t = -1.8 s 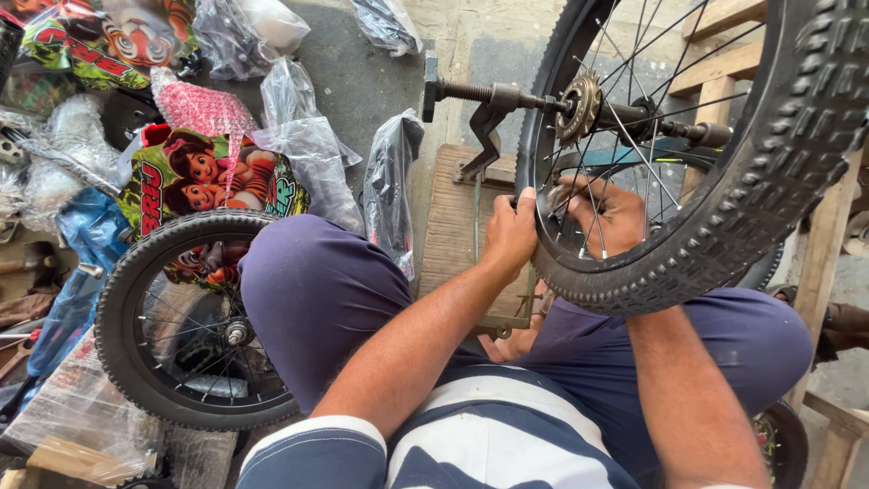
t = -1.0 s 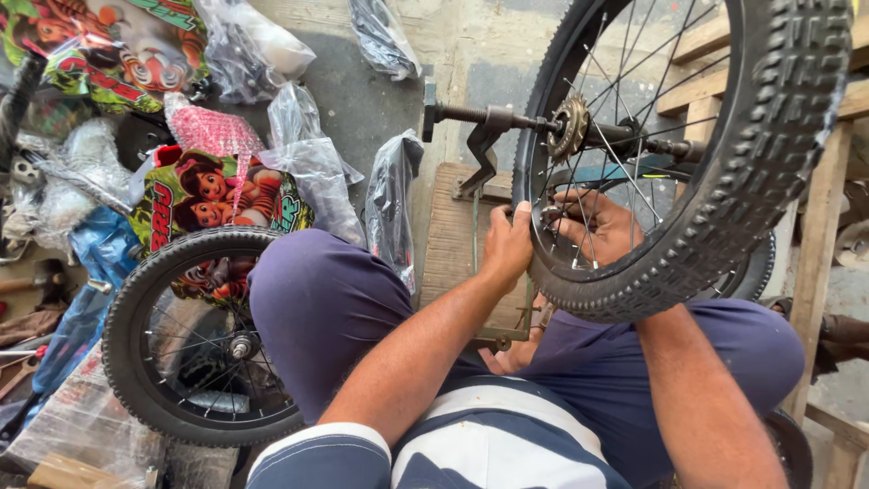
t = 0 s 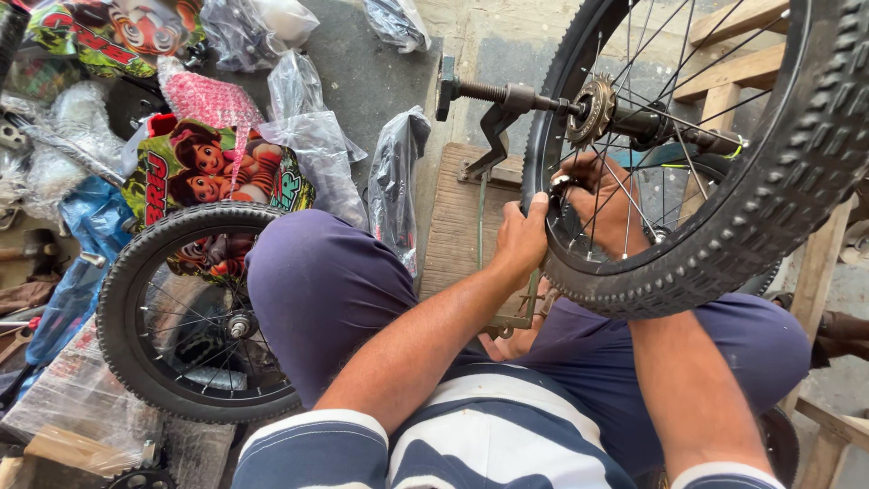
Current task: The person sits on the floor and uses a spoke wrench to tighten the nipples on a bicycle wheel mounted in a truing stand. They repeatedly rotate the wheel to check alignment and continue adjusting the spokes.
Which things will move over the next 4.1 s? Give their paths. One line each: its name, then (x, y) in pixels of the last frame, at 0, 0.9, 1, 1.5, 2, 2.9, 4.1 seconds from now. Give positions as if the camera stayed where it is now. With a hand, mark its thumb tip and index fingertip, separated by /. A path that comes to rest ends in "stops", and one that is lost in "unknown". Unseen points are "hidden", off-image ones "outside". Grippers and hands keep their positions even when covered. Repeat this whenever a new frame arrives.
round metal spoke wrench: (561, 183) (561, 184) (557, 190) (560, 193) (559, 186) (563, 189) (591, 196)
left hand: (540, 196)/(525, 209) (540, 196)/(525, 209) (540, 195)/(527, 207) (540, 194)/(526, 208) (537, 194)/(523, 205) (530, 198)/(526, 206) (527, 150)/(498, 135)
right hand: (563, 187)/(563, 166) (562, 196)/(562, 176) (560, 195)/(566, 179) (566, 199)/(559, 182) (559, 196)/(568, 168) (547, 200)/(579, 191) (602, 179)/(598, 169)

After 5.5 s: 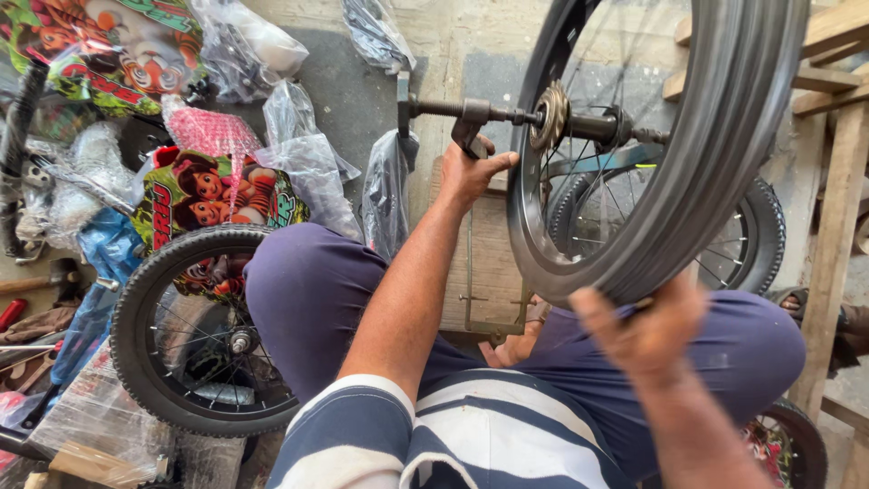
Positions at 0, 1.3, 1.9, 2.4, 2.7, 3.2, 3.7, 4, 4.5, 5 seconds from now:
right hand: (573, 290)/(599, 262) (670, 129)/(668, 107) (573, 242)/(559, 230) (640, 138)/(640, 114) (638, 136)/(635, 116) (657, 207)/(626, 187) (587, 234)/(573, 223) (592, 230)/(582, 219) (684, 207)/(677, 195) (532, 282)/(535, 267)

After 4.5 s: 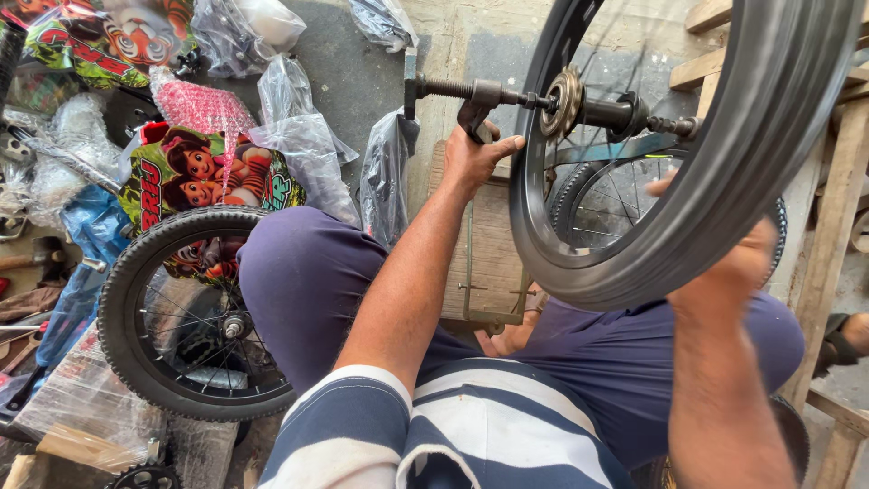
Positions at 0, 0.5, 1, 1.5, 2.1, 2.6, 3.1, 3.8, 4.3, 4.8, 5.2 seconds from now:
round metal spoke wrench: hidden hidden hidden hidden hidden hidden (576, 227) (559, 212) (564, 210) (554, 208) (560, 204)
left hand: (523, 142)/(492, 128) (524, 141)/(495, 130) (523, 140)/(495, 130) (524, 140)/(495, 131) (522, 138)/(495, 129) (526, 139)/(497, 128) (533, 203)/(538, 220) (528, 189)/(523, 195) stops
right hand: (701, 203)/(694, 191) (536, 276)/(540, 261) (535, 313)/(556, 267) (529, 284)/(545, 268) (517, 289)/(546, 270) (549, 293)/(564, 281) (576, 227)/(571, 216) (564, 216)/(562, 197) (575, 203)/(569, 192) (560, 218)/(561, 190) (566, 209)/(557, 191)

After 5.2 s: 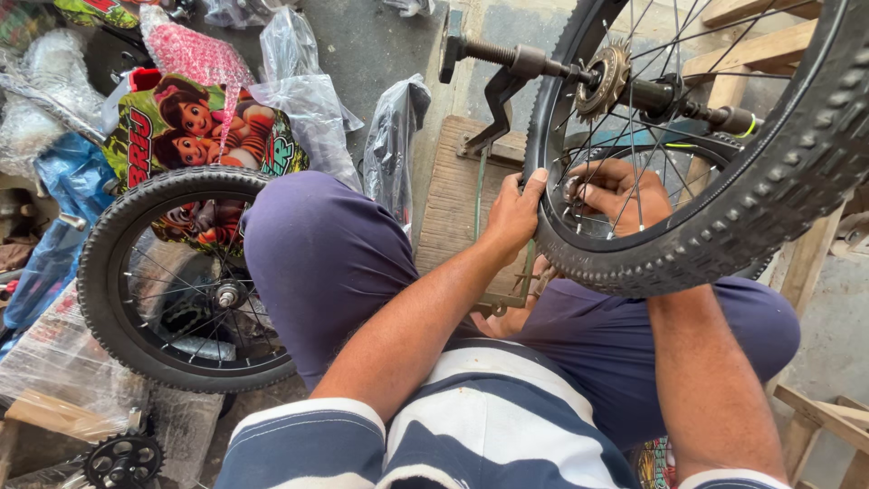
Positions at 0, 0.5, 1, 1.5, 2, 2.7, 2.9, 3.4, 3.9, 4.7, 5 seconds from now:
round metal spoke wrench: (574, 189) (575, 197) (578, 194) (569, 196) (576, 197) (579, 193) (578, 198) (578, 192) (587, 195) (605, 198) (606, 201)
left hand: (542, 171)/(531, 177) (541, 169)/(530, 177) (541, 170)/(529, 176) (540, 170)/(530, 176) (542, 169)/(532, 177) (541, 170)/(530, 177) (539, 170)/(529, 177) (568, 157)/(575, 142) (599, 181)/(599, 168) (608, 199)/(618, 179) (606, 208)/(593, 177)
right hand: (582, 194)/(572, 176) (580, 205)/(582, 181) (587, 194)/(586, 174) (577, 205)/(580, 169) (573, 201)/(586, 182) (582, 193)/(588, 174) (571, 201)/(588, 185) (590, 195)/(595, 169) (593, 202)/(593, 177) (619, 225)/(611, 205) (564, 279)/(577, 253)

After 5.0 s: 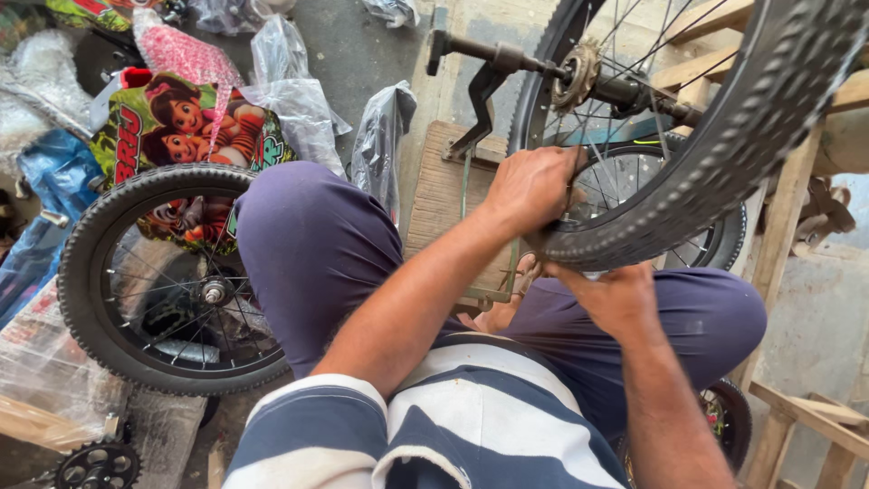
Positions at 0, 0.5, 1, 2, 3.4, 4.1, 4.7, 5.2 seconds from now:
round metal spoke wrench: (587, 191) (589, 195) (592, 200) (582, 189) (567, 166) (545, 159) stops
left hand: (586, 200)/(574, 172) (590, 215)/(578, 186) (590, 205)/(612, 188) (609, 215)/(590, 182) (530, 158)/(511, 138) stops
right hand: (549, 266)/(561, 241) (560, 268)/(583, 238) (593, 267)/(608, 238) (566, 270)/(585, 238) (570, 168)/(570, 152) (550, 164)/(554, 141) (548, 167)/(564, 154) (557, 161)/(555, 143)

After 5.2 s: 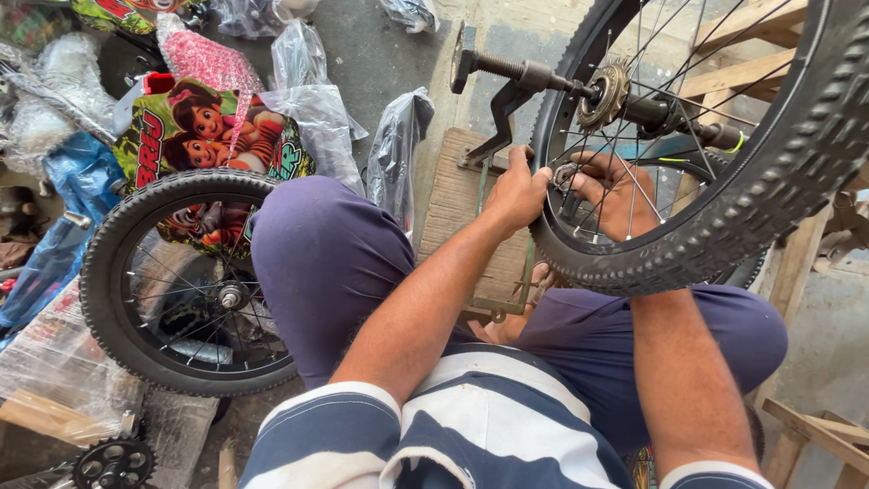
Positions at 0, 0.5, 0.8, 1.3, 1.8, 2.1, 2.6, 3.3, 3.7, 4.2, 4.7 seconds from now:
right hand: (575, 179)/(574, 160) (566, 185)/(575, 172) (565, 184)/(571, 160) (572, 179)/(577, 163) (564, 185)/(575, 171) (574, 184)/(573, 161) (565, 187)/(578, 171) (580, 177)/(579, 161) (558, 193)/(571, 175) (580, 180)/(581, 167) (568, 177)/(571, 172)

